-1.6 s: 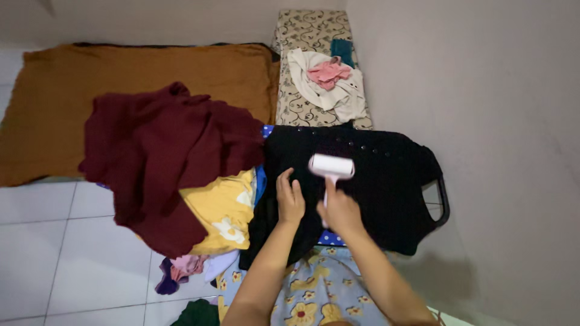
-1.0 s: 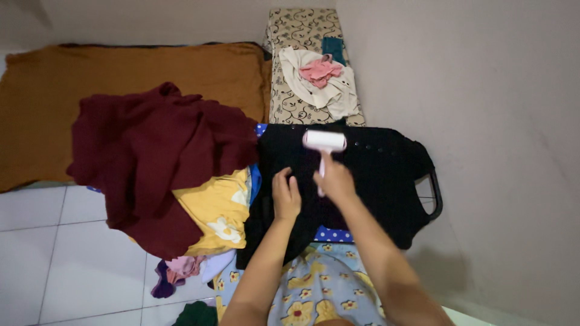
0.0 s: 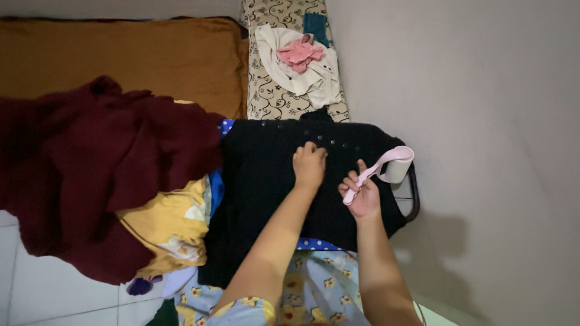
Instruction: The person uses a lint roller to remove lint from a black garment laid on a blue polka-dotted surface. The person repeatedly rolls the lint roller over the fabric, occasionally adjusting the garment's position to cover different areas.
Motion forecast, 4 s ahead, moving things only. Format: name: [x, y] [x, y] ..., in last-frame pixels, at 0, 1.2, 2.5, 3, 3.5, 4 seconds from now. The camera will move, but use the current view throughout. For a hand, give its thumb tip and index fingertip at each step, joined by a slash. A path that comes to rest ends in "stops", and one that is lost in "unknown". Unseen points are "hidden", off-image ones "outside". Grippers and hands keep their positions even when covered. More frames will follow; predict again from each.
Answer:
pink and white lint roller: [391, 166] [346, 117] [401, 174] [407, 187] [417, 197] [380, 179]
black buttoned garment: [306, 186] [301, 177] [301, 187] [299, 184] [308, 182] [297, 168]
left hand: [324, 154]/[324, 153] [243, 160]/[258, 173] [339, 200]/[320, 167] [325, 181]/[318, 158] [288, 154]/[277, 129] [284, 167]/[255, 137]
right hand: [362, 178]/[361, 162] [335, 144]/[351, 130] [399, 202]/[415, 185] [395, 209]/[413, 198] [399, 219]/[417, 209] [368, 203]/[384, 192]

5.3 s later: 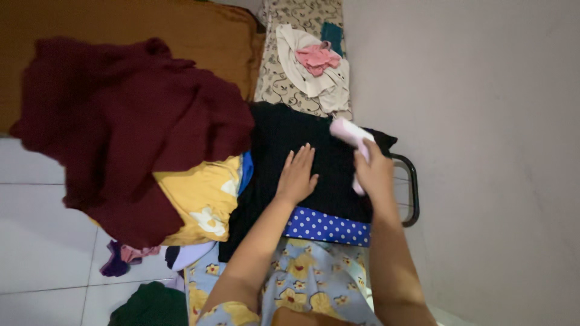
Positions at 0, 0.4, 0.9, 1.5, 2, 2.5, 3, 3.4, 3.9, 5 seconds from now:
pink and white lint roller: [354, 139] [338, 146] [343, 202] [323, 139] [333, 205] [326, 135] [332, 218] [347, 133] [332, 190] [359, 144]
left hand: [316, 176]/[311, 148] [299, 156]/[295, 140] [289, 155]/[289, 144] [285, 152]/[283, 143] [278, 156]/[281, 149] [280, 156]/[282, 149] [278, 158]/[281, 151] [286, 164]/[288, 157] [290, 167]/[287, 160] [335, 187]/[331, 170]
right hand: [358, 152]/[365, 140] [330, 159]/[339, 147] [358, 213]/[355, 196] [317, 152]/[324, 139] [351, 220]/[346, 204] [317, 148]/[325, 135] [341, 234]/[339, 216] [343, 143]/[351, 131] [331, 204]/[334, 187] [356, 153]/[367, 141]

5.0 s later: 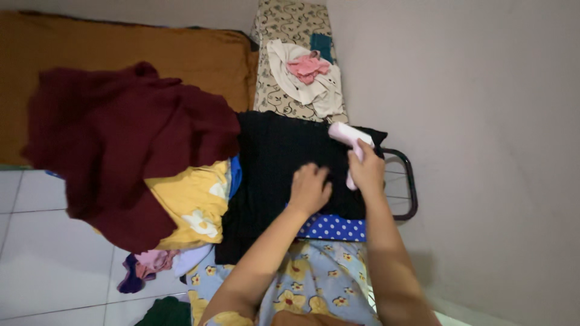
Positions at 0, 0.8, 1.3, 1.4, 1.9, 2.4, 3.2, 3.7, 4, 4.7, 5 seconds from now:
pink and white lint roller: [353, 141] [348, 215] [348, 126] [347, 142] [350, 220] [359, 130] [368, 142] [354, 170] [361, 221] [356, 138] [353, 196]
left hand: [332, 186]/[327, 170] [314, 212]/[285, 169] [315, 205]/[286, 162] [315, 204]/[288, 161] [327, 179]/[311, 155] [323, 177]/[311, 154] [315, 174]/[310, 157] stops
right hand: [351, 151]/[360, 138] [362, 223]/[359, 210] [340, 137]/[348, 125] [340, 154]/[348, 142] [364, 228]/[359, 213] [351, 140]/[360, 128] [371, 154]/[377, 140] [350, 185]/[355, 171] [372, 232]/[369, 215] [351, 151]/[359, 137] [351, 213]/[355, 198]

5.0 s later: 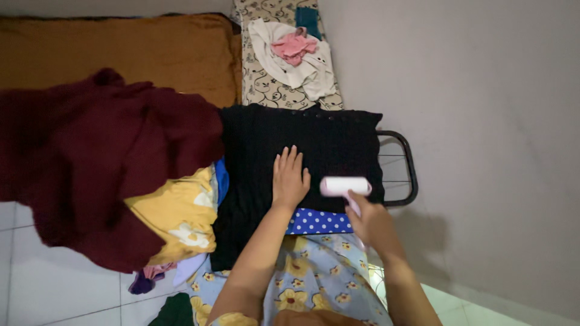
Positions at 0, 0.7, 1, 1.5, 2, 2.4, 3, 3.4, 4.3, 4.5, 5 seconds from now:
pink and white lint roller: [347, 190] [365, 123] [361, 169] [383, 195] [363, 133] [360, 199] [358, 168] [391, 194] [395, 184] [404, 182] [385, 180]
left hand: [305, 170]/[299, 153] [306, 169]/[300, 154] [308, 169]/[302, 154] [307, 169]/[301, 154] [308, 168]/[302, 154] [307, 171]/[301, 156] [307, 172]/[302, 157] [341, 207]/[342, 188] [368, 209]/[367, 208] [355, 185]/[363, 188] [355, 187]/[354, 168]
right hand: [346, 208]/[349, 191] [360, 132]/[368, 119] [361, 185]/[365, 170] [404, 211]/[398, 196] [359, 149]/[365, 134] [360, 218]/[363, 201] [360, 180]/[362, 167] [422, 214]/[411, 197] [416, 202]/[396, 199] [422, 204]/[407, 210] [404, 197]/[392, 207]

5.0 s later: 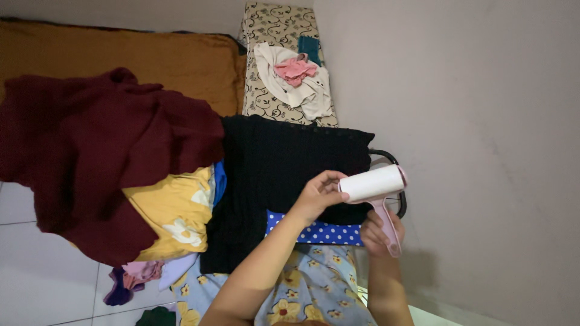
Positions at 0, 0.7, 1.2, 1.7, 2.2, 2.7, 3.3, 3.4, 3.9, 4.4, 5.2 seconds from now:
pink and white lint roller: [374, 191] [341, 198] [336, 138] [339, 196] [367, 194] [351, 187] [341, 168] [340, 181] [336, 162] [342, 195] [343, 204]
black buttoned garment: [285, 174] [286, 176] [285, 176] [289, 176] [288, 179] [293, 177] [290, 178] [290, 178] [288, 176] [291, 179] [296, 183]
left hand: [345, 196]/[345, 178] [324, 219]/[294, 179] [325, 219]/[288, 178] [315, 188]/[303, 165] [334, 204]/[330, 184] [321, 199]/[313, 179] [317, 197]/[310, 183] [317, 197]/[310, 182] [325, 212]/[317, 185] [330, 216]/[310, 183] [329, 217]/[305, 181]
right hand: [392, 209]/[380, 217] [347, 210]/[349, 196] [337, 141]/[340, 134] [340, 206]/[341, 194] [373, 210]/[381, 196] [367, 211]/[368, 187] [349, 179]/[352, 164] [350, 191]/[354, 175] [343, 171]/[346, 160] [350, 208]/[352, 192] [349, 217]/[350, 200]

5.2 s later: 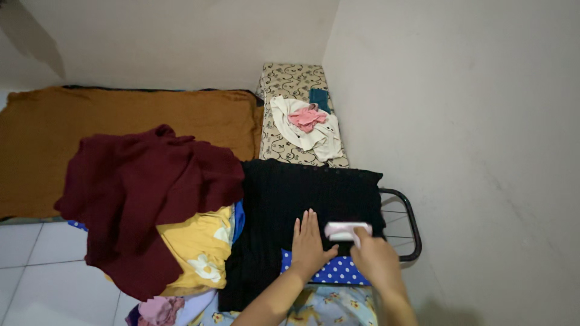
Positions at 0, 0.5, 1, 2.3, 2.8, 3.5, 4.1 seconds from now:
pink and white lint roller: [350, 234] [344, 188] [350, 223] [375, 209] [329, 183] [336, 230] [325, 198]
left hand: [337, 247]/[312, 212] [336, 246]/[313, 212] [339, 243]/[315, 211] [358, 272]/[361, 263] [322, 248]/[297, 217] [325, 256]/[295, 217] [324, 254]/[294, 216]
right hand: [356, 246]/[356, 229] [343, 208]/[349, 192] [355, 245]/[358, 227] [392, 237]/[399, 220] [333, 204]/[340, 189] [346, 238]/[350, 223] [334, 205]/[339, 194]

